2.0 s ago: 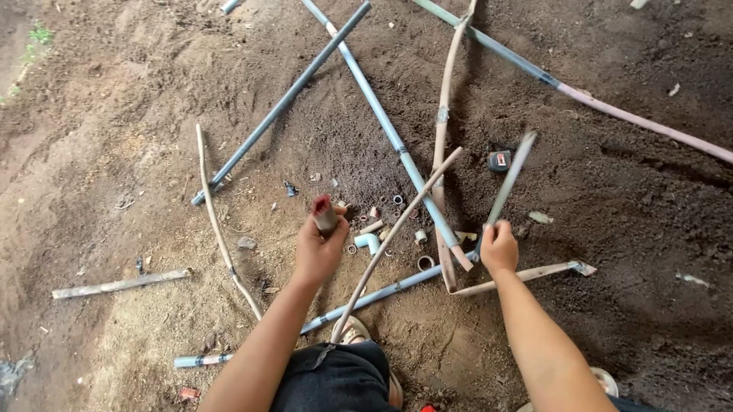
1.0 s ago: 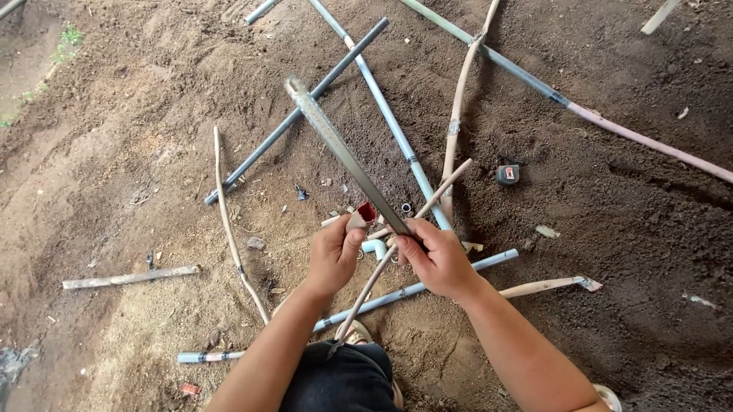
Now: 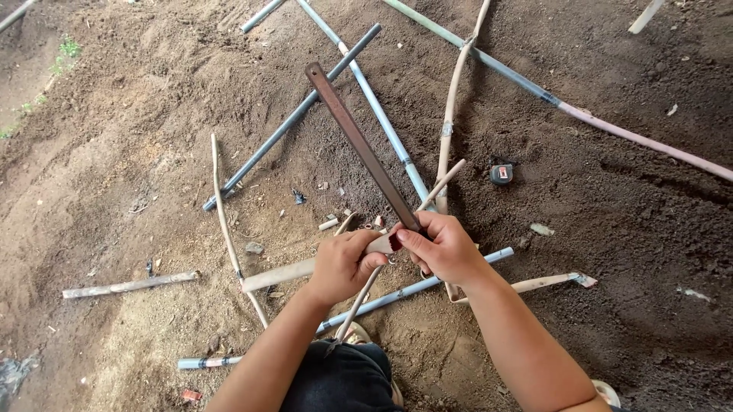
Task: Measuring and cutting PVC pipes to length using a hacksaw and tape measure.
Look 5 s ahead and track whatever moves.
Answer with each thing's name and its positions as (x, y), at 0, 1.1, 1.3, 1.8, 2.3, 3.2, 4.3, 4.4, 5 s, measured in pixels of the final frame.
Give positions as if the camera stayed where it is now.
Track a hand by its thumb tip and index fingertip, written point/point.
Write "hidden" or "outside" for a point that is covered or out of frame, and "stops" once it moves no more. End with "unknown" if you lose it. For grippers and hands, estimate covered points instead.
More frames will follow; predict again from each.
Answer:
hacksaw blade with black grip: (365, 152) (366, 156) (374, 161) (374, 167) (386, 155) (353, 177) (342, 215) (341, 218) (388, 155)
dusty brown pipe with red interior: (321, 264) (315, 273) (315, 275) (304, 285) (302, 298) (293, 290) (270, 284) (263, 286) (274, 265)
left hand: (385, 261)/(383, 239) (385, 250)/(385, 252) (383, 248)/(385, 251) (373, 235)/(373, 246) (374, 235)/(380, 251) (358, 225)/(365, 222) (335, 225)/(339, 238) (324, 219)/(325, 234) (366, 231)/(364, 233)
right hand: (398, 232)/(396, 235) (400, 235)/(395, 241) (400, 229)/(402, 235) (382, 238)/(385, 238) (382, 230)/(384, 233) (394, 240)/(387, 247) (378, 258)/(375, 251) (376, 265)/(374, 259) (369, 250)/(367, 244)

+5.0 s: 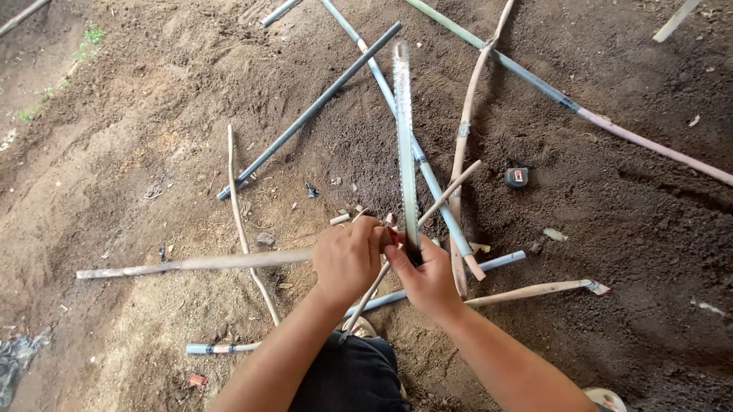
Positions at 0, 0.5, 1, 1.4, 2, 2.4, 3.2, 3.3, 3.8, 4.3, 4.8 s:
hacksaw blade with black grip: (407, 154) (438, 146) (416, 150) (427, 147) (398, 150) (351, 189) (353, 201) (352, 201) (352, 201) (355, 182) (340, 203)
dusty brown pipe with red interior: (286, 256) (334, 281) (319, 284) (316, 285) (305, 282) (274, 280) (258, 290) (257, 290) (257, 293) (261, 291) (249, 292)
left hand: (379, 229)/(376, 231) (389, 249)/(399, 242) (377, 238)/(384, 246) (386, 246)/(392, 249) (381, 231)/(382, 225) (355, 220)/(355, 218) (352, 222)/(347, 217) (351, 221)/(347, 218) (358, 228)/(352, 231) (370, 234)/(361, 236) (332, 210)/(325, 225)
right hand: (382, 247)/(380, 241) (408, 231)/(405, 239) (406, 237)/(403, 239) (400, 238)/(400, 236) (408, 231)/(398, 230) (396, 251)/(396, 246) (390, 261)/(392, 253) (392, 265)/(391, 255) (386, 259)/(388, 258) (389, 247)/(387, 243) (376, 260)/(374, 256)

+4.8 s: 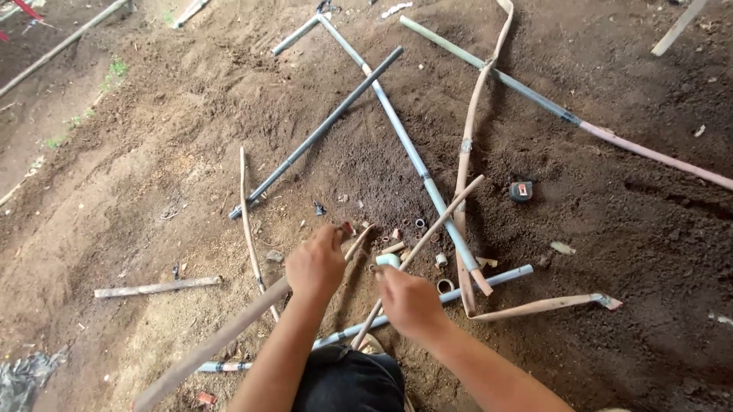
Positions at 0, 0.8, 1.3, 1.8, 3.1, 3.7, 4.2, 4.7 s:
hacksaw blade with black grip: (344, 222) (346, 213) (348, 207) (361, 197) (357, 213) (350, 210) (351, 216) (353, 223)
left hand: (336, 229)/(330, 244) (355, 230)/(347, 245) (354, 233)/(344, 246) (350, 232)/(344, 247) (355, 240)/(347, 245) (354, 238)/(347, 243) (350, 241)/(340, 247) (351, 242)/(341, 251)
right hand: (379, 277)/(377, 274) (431, 287)/(436, 291) (386, 274)/(389, 264) (384, 271)/(375, 284) (384, 276)/(367, 282) (384, 278)/(384, 274) (387, 280)/(392, 270) (388, 284)/(391, 277)

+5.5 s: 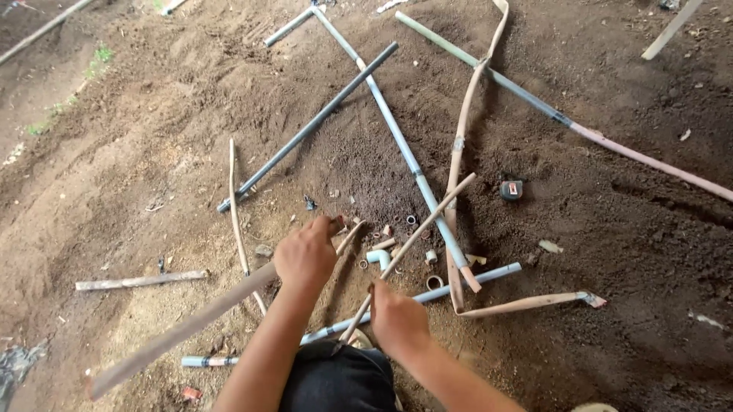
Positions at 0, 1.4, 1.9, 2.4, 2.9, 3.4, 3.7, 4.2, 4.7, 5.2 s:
hacksaw blade with black grip: (341, 227) (404, 189) (446, 173) (449, 176) (451, 169) (445, 157) (444, 168) (407, 185) (416, 174) (421, 178)
dusty brown pipe with red interior: (227, 300) (267, 233) (308, 206) (322, 216) (317, 213) (330, 214) (322, 220) (297, 215) (290, 221) (280, 218)
left hand: (324, 233)/(323, 234) (380, 204)/(382, 207) (427, 183)/(424, 187) (437, 192)/(428, 198) (438, 193)/(428, 199) (442, 188)/(432, 194) (435, 206)/(423, 206) (380, 150)/(379, 158) (393, 165)/(385, 170) (386, 155)/(382, 161)
right hand: (378, 294)/(376, 287) (413, 238)/(417, 238) (449, 215)/(450, 226) (452, 218)/(454, 232) (455, 218)/(455, 228) (453, 222)/(452, 232) (452, 228)/(452, 237) (428, 239)/(432, 248) (434, 232)/(440, 236) (445, 239)/(442, 239)

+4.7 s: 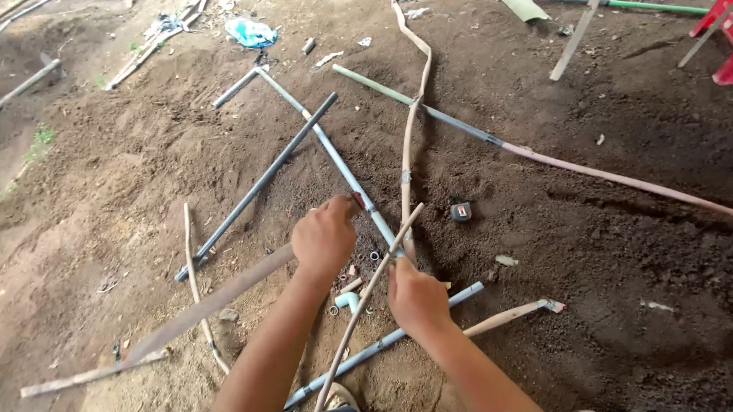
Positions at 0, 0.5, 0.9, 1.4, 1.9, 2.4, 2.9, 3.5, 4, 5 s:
hacksaw blade with black grip: (366, 215) (370, 218) (381, 177) (376, 197) (388, 194) (344, 217) (357, 206) (414, 143) (418, 138) (438, 109)
dusty brown pipe with red interior: (250, 277) (239, 275) (256, 268) (253, 273) (259, 272) (220, 270) (239, 281) (290, 269) (301, 283) (334, 281)
left hand: (344, 209)/(338, 215) (336, 201)/(334, 207) (363, 207)/(363, 218) (369, 213)/(365, 226) (371, 236)/(379, 239) (307, 193)/(301, 204) (330, 198)/(329, 212) (378, 217)/(383, 211) (399, 234)/(403, 236) (414, 251)/(411, 255)
right hand: (392, 266)/(398, 269) (400, 272)/(399, 272) (407, 271)/(404, 264) (405, 269)/(410, 251) (399, 249)/(402, 251) (383, 283)/(385, 289) (380, 254)/(386, 263) (435, 231)/(422, 240) (424, 236)/(423, 238) (429, 232)/(433, 231)

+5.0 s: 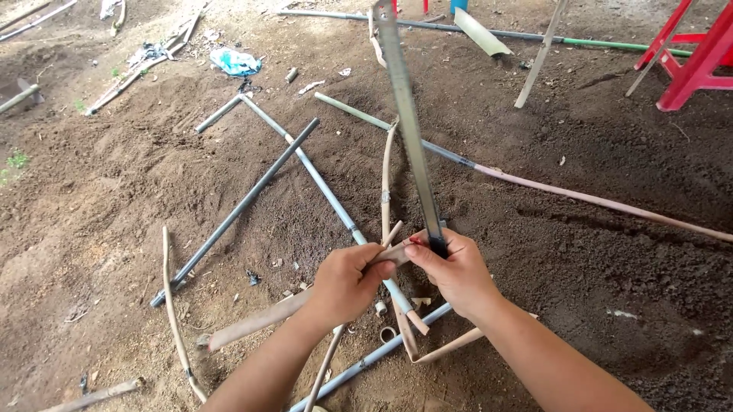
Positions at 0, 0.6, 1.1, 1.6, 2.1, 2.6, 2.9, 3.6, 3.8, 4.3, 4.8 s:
hacksaw blade with black grip: (411, 132) (347, 192) (353, 208) (354, 208) (357, 212) (356, 210) (358, 217) (400, 209) (407, 212) (406, 242) (407, 221)
dusty brown pipe with red interior: (314, 294) (265, 298) (261, 309) (265, 311) (272, 312) (257, 296) (258, 299) (300, 290) (318, 290) (302, 298) (322, 301)
left hand: (392, 264)/(389, 268) (351, 222)/(350, 218) (353, 221)/(352, 221) (353, 223)/(348, 221) (358, 227)/(352, 237) (341, 215)/(335, 237) (346, 221)/(337, 236) (400, 236)/(394, 246) (399, 235)/(398, 244) (374, 225)/(366, 244) (406, 249)/(399, 261)
right hand: (405, 246)/(409, 245) (410, 263)/(403, 261) (408, 265)/(412, 271) (407, 265)/(412, 270) (397, 264)/(407, 274) (381, 262)/(398, 270) (388, 260)/(404, 271) (422, 246)/(423, 245) (438, 257)/(435, 254) (442, 283)/(449, 298) (437, 269)/(439, 281)

